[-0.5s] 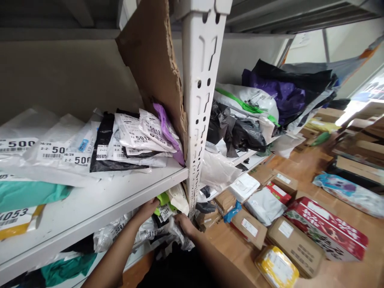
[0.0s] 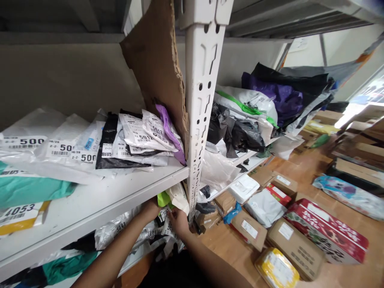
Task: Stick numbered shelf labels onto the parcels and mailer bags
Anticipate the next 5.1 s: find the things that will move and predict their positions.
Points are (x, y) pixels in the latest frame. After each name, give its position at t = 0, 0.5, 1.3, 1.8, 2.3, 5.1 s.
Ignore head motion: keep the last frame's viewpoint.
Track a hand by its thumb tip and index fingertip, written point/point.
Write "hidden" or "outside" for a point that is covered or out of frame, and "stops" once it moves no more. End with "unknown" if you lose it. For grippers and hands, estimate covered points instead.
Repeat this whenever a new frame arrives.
lime green mailer bag: (163, 199) (163, 200) (162, 201) (162, 205) (159, 206) hidden
left hand: (165, 204)/(166, 199) (163, 204)/(166, 199) (166, 204)/(166, 199) (162, 198)/(163, 194) (153, 197)/(153, 192) unknown
right hand: (169, 211)/(168, 216) (171, 212)/(168, 214) (170, 213)/(167, 215) (168, 217)/(167, 221) (165, 215)/(169, 219) (159, 212)/(168, 214)

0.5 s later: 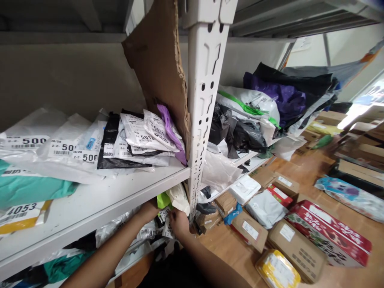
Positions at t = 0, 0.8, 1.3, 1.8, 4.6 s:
strip of numbered labels: (168, 228) (168, 234) (172, 236) (174, 231) (172, 229)
left hand: (164, 205)/(167, 199) (167, 205)/(167, 199) (163, 198)/(163, 194) (153, 197)/(154, 192) unknown
right hand: (171, 212)/(169, 214) (171, 214)/(168, 216) (168, 218)/(168, 222) (166, 216)/(169, 219) (159, 212)/(169, 214)

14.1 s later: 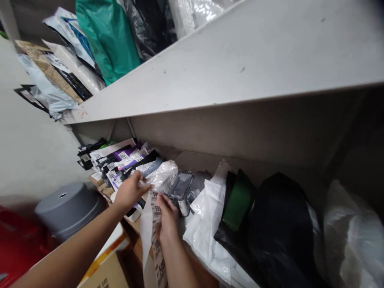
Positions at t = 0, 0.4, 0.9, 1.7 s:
strip of numbered labels: (153, 236) (146, 234) (136, 233) (140, 243)
left hand: (151, 184)/(144, 182) (149, 179)/(151, 186) stops
right hand: (157, 196)/(158, 193) (154, 193)/(155, 189) (154, 188)/(152, 194) (150, 205)/(147, 212)

